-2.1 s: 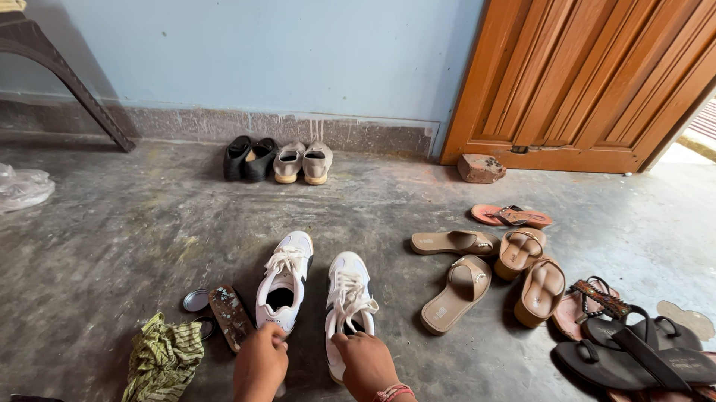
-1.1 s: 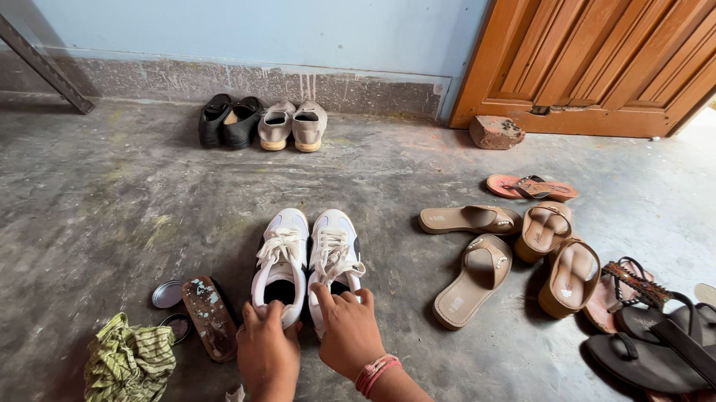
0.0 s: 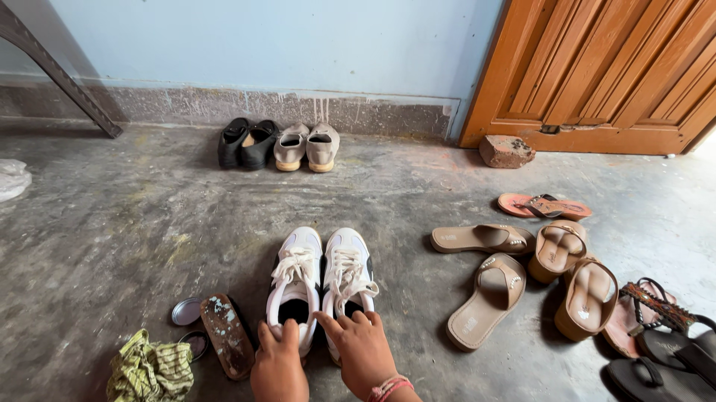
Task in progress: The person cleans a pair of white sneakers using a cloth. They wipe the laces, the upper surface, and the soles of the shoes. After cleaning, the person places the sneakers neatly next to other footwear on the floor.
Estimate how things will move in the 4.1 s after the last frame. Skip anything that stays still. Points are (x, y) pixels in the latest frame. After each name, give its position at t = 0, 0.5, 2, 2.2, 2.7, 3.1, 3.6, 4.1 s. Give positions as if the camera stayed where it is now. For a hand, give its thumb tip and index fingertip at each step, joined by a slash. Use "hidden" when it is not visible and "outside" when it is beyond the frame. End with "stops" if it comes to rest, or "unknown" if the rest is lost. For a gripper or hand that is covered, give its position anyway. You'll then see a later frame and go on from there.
white sneaker with black stripe: (294, 286) (297, 282) (297, 313) (291, 318) (291, 332) (327, 376) (333, 393) outside
white sneaker with black stripe: (348, 281) (348, 276) (345, 297) stops
green checked cloth: (151, 369) (151, 369) (151, 369) (133, 381) outside outside (192, 365) (340, 366)
left hand: (292, 348)/(289, 328) (293, 343)/(291, 326) (191, 382)/(136, 359) (174, 396)/(133, 382) (69, 396)/(56, 381) outside (206, 339)/(189, 339) (342, 365)/(321, 342)
right hand: (349, 354)/(319, 309) (345, 349)/(312, 305) (304, 389)/(319, 336) (298, 398)/(314, 339) (303, 327)/(304, 315) (359, 280)/(351, 289) (354, 290)/(366, 300) (348, 290)/(363, 303)

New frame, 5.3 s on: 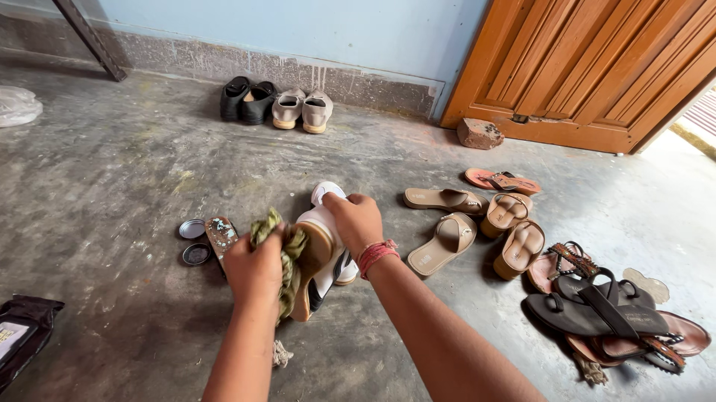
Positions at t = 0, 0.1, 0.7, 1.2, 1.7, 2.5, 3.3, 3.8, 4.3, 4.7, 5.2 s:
white sneaker with black stripe: (315, 261) (312, 256) (316, 257) (324, 257) (319, 257) (323, 255) (323, 255) (314, 256) (318, 258) (315, 255) (314, 242)
green checked cloth: (282, 255) (273, 266) (282, 264) (293, 240) (280, 277) (286, 275) (282, 276) (275, 308) (286, 321) (301, 330) (308, 290)
left hand: (277, 232)/(279, 237) (266, 250)/(266, 250) (278, 246)/(275, 242) (296, 229)/(292, 229) (282, 269)/(277, 260) (285, 271)/(283, 253) (277, 269)/(277, 256) (267, 296)/(265, 278) (273, 298)/(269, 292) (289, 315)/(286, 312) (285, 265)/(290, 258)
right hand: (328, 197)/(338, 203) (330, 197)/(339, 203) (330, 197)/(337, 206) (332, 196)/(338, 205) (335, 198)/(339, 206) (340, 197)/(343, 203) (341, 196)/(340, 204) (343, 194)/(342, 204) (358, 199)/(353, 212) stops

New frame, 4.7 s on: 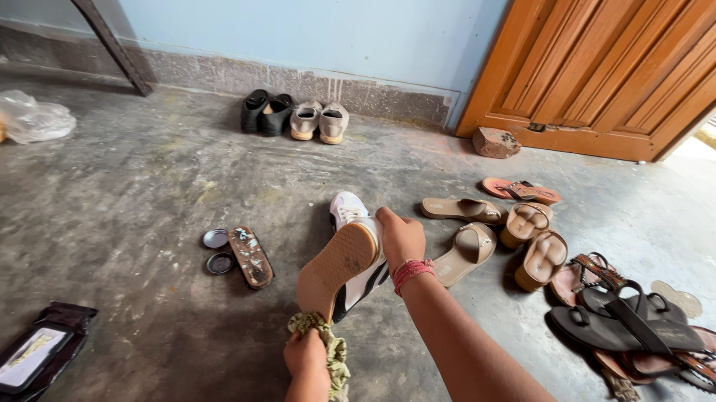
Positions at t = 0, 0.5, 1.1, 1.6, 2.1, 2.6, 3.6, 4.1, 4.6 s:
white sneaker with black stripe: (341, 268) (339, 254) (361, 273) (356, 269) (339, 251) (330, 258) (335, 261) (343, 252) (347, 250)
green checked cloth: (324, 344) (335, 304) (327, 219) (323, 236) (310, 263) (300, 297) (286, 298) (307, 239) (311, 238)
left hand: (312, 328)/(308, 325) (312, 278)/(316, 271) (353, 222)/(324, 213) (355, 244)/(320, 232) (341, 274)/(307, 260) (324, 298)/(295, 285) (295, 295)/(285, 280) (307, 252)/(297, 238) (316, 255)/(301, 243)
right hand: (384, 212)/(383, 225) (382, 210)/(382, 227) (370, 211)/(375, 229) (365, 211)/(369, 229) (360, 209)/(363, 225) (364, 207)/(366, 223) (367, 203)/(365, 218) (361, 204)/(361, 218) (359, 203)/(360, 219)

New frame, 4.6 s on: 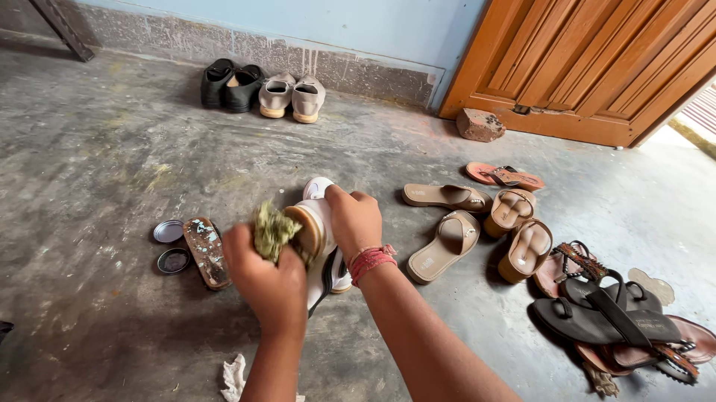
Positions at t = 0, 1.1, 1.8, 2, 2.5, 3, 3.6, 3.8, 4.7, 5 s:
white sneaker with black stripe: (317, 248) (314, 253) (287, 267) (257, 257) (265, 241) (285, 239) stops
white sneaker with black stripe: (319, 190) (319, 190) (319, 190) (319, 190) (319, 190) (336, 244) (383, 272) (385, 274) (369, 279) (367, 280)
green checked cloth: (275, 232) (266, 251) (250, 313) (248, 314) (244, 314) (276, 335) (298, 318) (285, 291) (344, 239) (357, 235)
left hand: (281, 251)/(263, 238) (274, 267)/(259, 256) (246, 315)/(235, 308) (233, 291)/(230, 284) (235, 295)/(231, 297) (283, 331)/(272, 333) (303, 309)/(291, 300) (282, 267)/(276, 266) (348, 235)/(334, 234) (355, 237)/(343, 223)
right hand: (333, 191)/(334, 208) (340, 194)/(341, 208) (306, 198)/(311, 201) (257, 234)/(267, 217) (282, 290)/(289, 273) (341, 291)/(347, 274) (396, 231)/(387, 227) (401, 225)/(392, 226) (366, 202)/(373, 202) (364, 198)/(369, 195)

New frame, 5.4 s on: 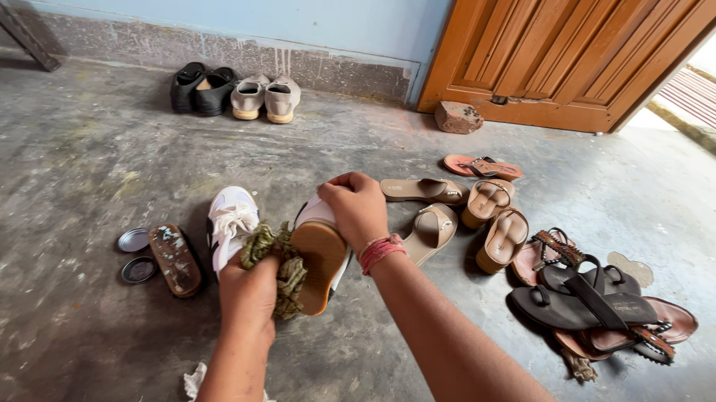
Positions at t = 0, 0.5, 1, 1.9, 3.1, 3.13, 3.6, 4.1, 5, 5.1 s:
white sneaker with black stripe: (319, 255) (324, 254) (324, 253) (334, 261) (341, 262) (342, 263) (351, 262) (358, 263) (360, 246) (352, 257)
green checked cloth: (277, 264) (280, 265) (274, 270) (287, 296) (271, 296) (270, 297) (284, 298) (306, 321) (340, 221) (348, 197)
left hand: (277, 248)/(278, 237) (281, 257)/(281, 248) (277, 259)/(274, 250) (278, 294)/(277, 278) (268, 286)/(264, 285) (268, 286)/(265, 285) (277, 303)/(272, 281) (298, 311)/(296, 303) (337, 200)/(328, 223) (348, 186)/(329, 205)
right hand: (324, 189)/(329, 189) (316, 193)/(322, 192) (319, 190)/(327, 191) (334, 197)/(339, 200) (362, 199)/(364, 203) (363, 199)/(366, 203) (380, 200)/(379, 204) (415, 210)/(407, 216) (389, 202)/(387, 217) (375, 200)/(380, 211)

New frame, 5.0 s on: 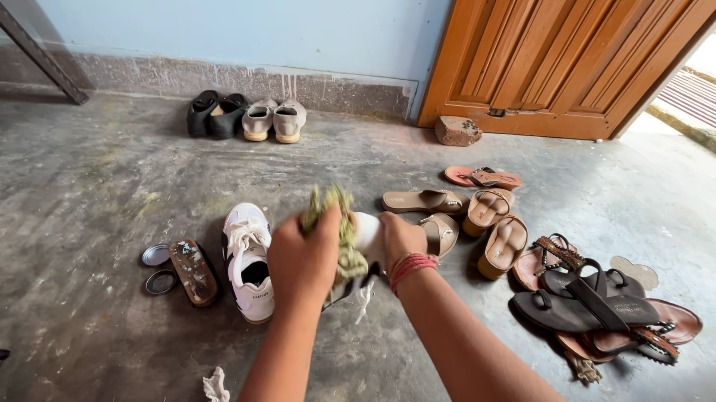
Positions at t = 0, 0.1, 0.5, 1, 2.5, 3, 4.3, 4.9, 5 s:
white sneaker with black stripe: (358, 255) (350, 265) (351, 267) (341, 235) (383, 259) (383, 266) (370, 286) (306, 241) (302, 237)
green checked cloth: (336, 230) (342, 208) (337, 217) (333, 246) (348, 257) (365, 273) (307, 338) (290, 324) (290, 324)
left hand: (332, 211)/(326, 233) (341, 199)/(326, 216) (340, 240)/(323, 217) (331, 269)/(319, 241) (342, 265)/(331, 251) (354, 286)/(349, 272) (311, 345)/(288, 325) (277, 302)/(252, 279) (270, 297)/(252, 282)
right hand: (383, 214)/(383, 228) (370, 212)/(376, 222) (362, 206)/(365, 215) (357, 195)/(361, 206) (410, 222)/(404, 226) (419, 230)/(414, 236) (391, 235)/(390, 245) (286, 282)/(307, 273) (284, 281)/(305, 272)

